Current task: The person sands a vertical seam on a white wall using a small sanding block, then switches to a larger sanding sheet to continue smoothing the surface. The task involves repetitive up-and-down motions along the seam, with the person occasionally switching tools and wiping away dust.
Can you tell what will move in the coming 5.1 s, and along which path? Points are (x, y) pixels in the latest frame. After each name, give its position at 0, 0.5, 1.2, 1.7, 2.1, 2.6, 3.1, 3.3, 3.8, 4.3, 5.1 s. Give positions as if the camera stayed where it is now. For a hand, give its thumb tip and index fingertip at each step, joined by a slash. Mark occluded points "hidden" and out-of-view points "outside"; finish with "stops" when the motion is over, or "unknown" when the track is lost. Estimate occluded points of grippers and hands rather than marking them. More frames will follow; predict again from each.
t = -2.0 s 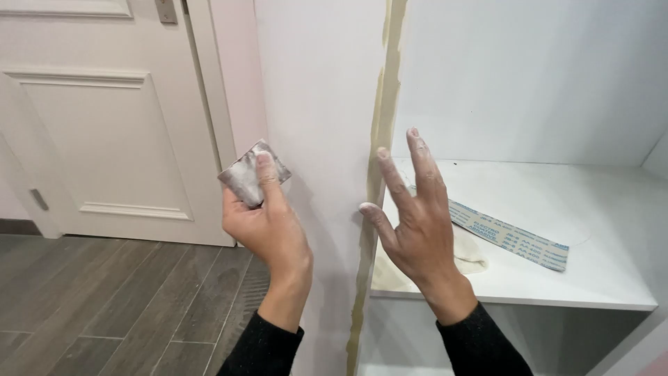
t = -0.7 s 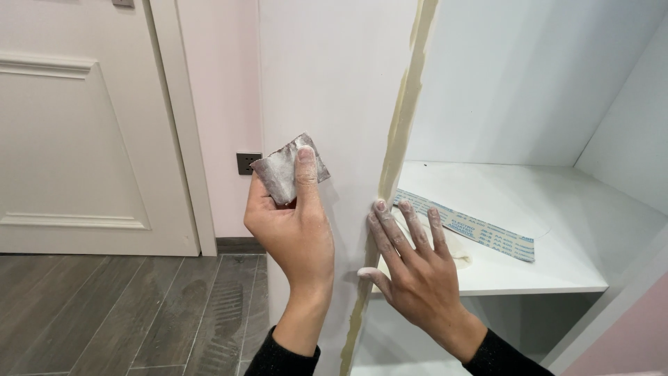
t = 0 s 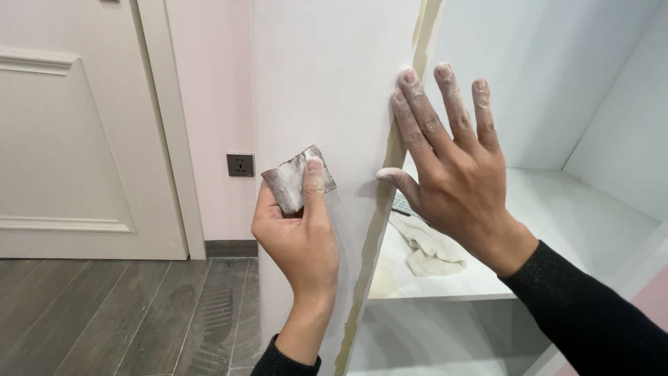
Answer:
small folded gray sandpaper: (297, 179) (322, 172) (430, 201) (468, 203) (469, 196) (443, 185) (450, 203) (454, 197) (451, 214) (432, 209) (446, 205)
left hand: (310, 162)/(318, 178) (327, 163)/(335, 197) (411, 195)/(434, 209) (444, 219)/(466, 210) (465, 240)/(469, 205) (432, 214)/(440, 190) (432, 202)/(435, 209) (449, 214)/(427, 194) (429, 211)/(425, 189) (370, 182)/(349, 167) (385, 231)/(372, 185)
right hand: (376, 182)/(394, 94) (403, 196)/(400, 160) (449, 214)/(418, 182) (469, 211)/(454, 184) (481, 200)/(478, 172) (457, 199)/(466, 151) (441, 197)/(452, 162) (444, 196)/(454, 166) (437, 211)/(440, 205) (424, 197)/(426, 196) (431, 195)/(434, 194)

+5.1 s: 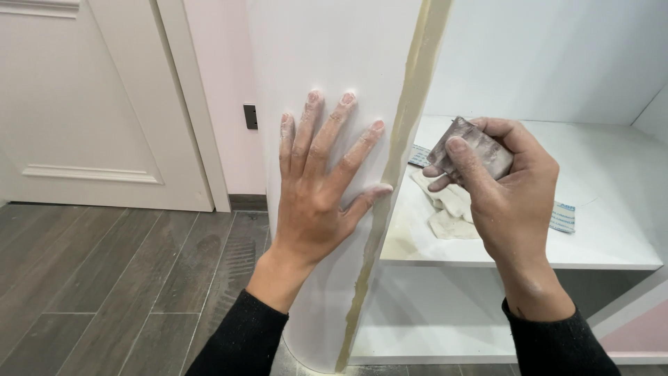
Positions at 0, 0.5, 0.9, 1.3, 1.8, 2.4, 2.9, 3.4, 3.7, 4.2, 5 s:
small folded gray sandpaper: (471, 153) (447, 170) (426, 180) (415, 197) (397, 217) (411, 202) (400, 209) (415, 200) (400, 213) (392, 225) (412, 200)
left hand: (393, 183)/(378, 127) (396, 211)/(374, 126) (362, 174)/(347, 120) (354, 169)/(350, 119) (352, 167)/(354, 119) (348, 162)/(351, 120) (346, 162)/(351, 120) (345, 163)/(352, 121) stops
right hand: (452, 139)/(457, 138) (410, 171)/(425, 156) (404, 179)/(410, 167) (401, 192)/(412, 189) (387, 216)/(404, 223) (389, 201)/(406, 205) (387, 204)/(409, 219) (398, 190)/(417, 207) (378, 206)/(404, 222) (379, 220)/(396, 230) (392, 191)/(414, 213)

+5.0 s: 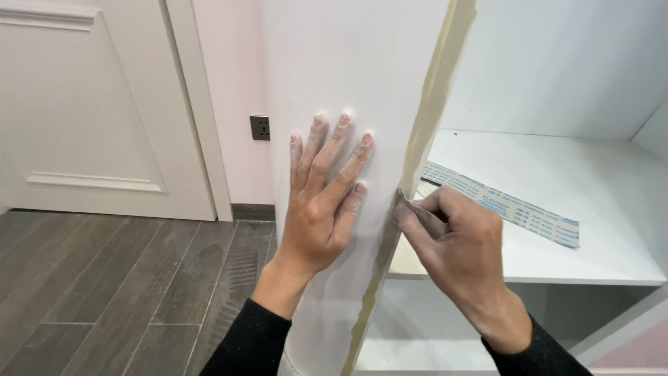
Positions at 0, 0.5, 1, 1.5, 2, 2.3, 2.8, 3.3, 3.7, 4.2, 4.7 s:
small folded gray sandpaper: (423, 216) (414, 226) (404, 238) (409, 235) (416, 228) (420, 216) (419, 221) (412, 223) (429, 211) (419, 216) (410, 227)
right hand: (402, 207)/(425, 229) (395, 219)/(417, 234) (395, 238)/(415, 248) (398, 232)/(422, 246) (400, 224)/(424, 240) (405, 214)/(425, 227) (402, 216)/(430, 232) (393, 221)/(423, 236) (411, 208)/(434, 222) (402, 216)/(428, 231) (390, 226)/(419, 241)

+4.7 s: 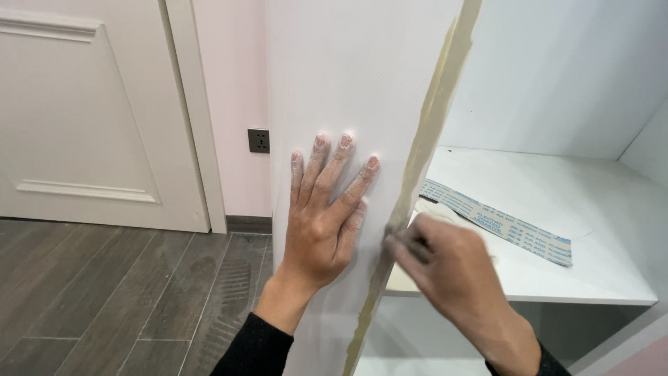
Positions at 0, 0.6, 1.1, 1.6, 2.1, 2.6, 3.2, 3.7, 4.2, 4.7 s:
small folded gray sandpaper: (410, 243) (377, 261) (381, 263) (420, 239) (421, 234) (429, 230) (400, 256) (408, 249) stops
right hand: (390, 242)/(419, 258) (349, 266)/(364, 269) (362, 265)/(385, 274) (399, 238)/(421, 252) (402, 230)/(423, 243) (408, 227)/(432, 242) (391, 249)/(418, 259) (389, 249)/(418, 263) (388, 249)/(416, 257) (389, 252)/(421, 261)

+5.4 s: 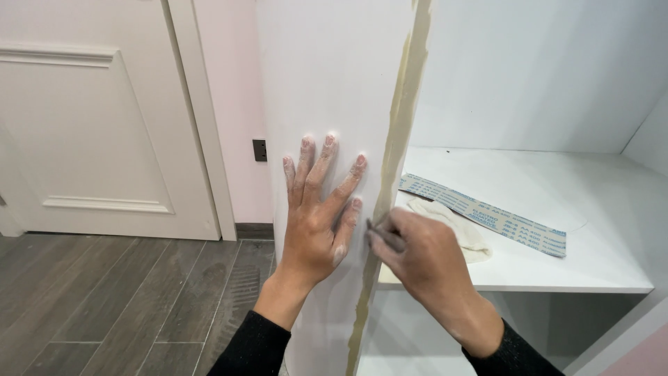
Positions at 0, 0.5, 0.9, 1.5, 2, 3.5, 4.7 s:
small folded gray sandpaper: (387, 237) (397, 230) (392, 238) (405, 224) (392, 231) (400, 225) (401, 236)
right hand: (374, 238)/(392, 245) (377, 229)/(401, 243) (378, 231)/(408, 245) (382, 222)/(407, 238) (376, 232)/(398, 242) (380, 222)/(409, 238) (383, 233)/(411, 249)

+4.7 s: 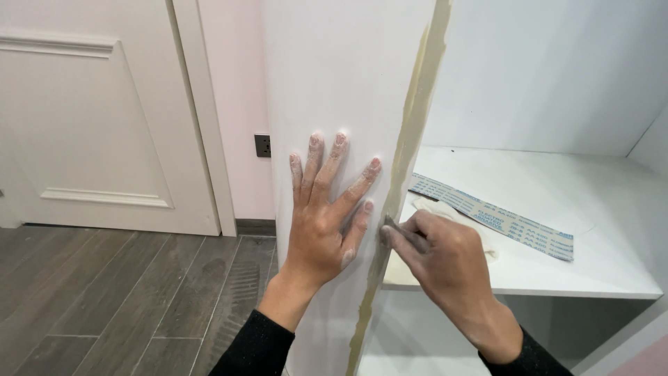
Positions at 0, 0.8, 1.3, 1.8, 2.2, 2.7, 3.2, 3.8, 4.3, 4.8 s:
small folded gray sandpaper: (408, 236) (410, 242) (420, 235) (416, 240) (393, 261) (393, 264) (392, 264) (410, 251) (409, 252) (409, 257)
right hand: (390, 232)/(418, 250) (388, 240)/(413, 254) (398, 232)/(419, 246) (395, 238)/(419, 251) (374, 264)/(400, 272) (375, 266)/(399, 275) (373, 267)/(400, 274) (390, 247)/(417, 263) (388, 254)/(417, 263) (384, 258)/(409, 266)

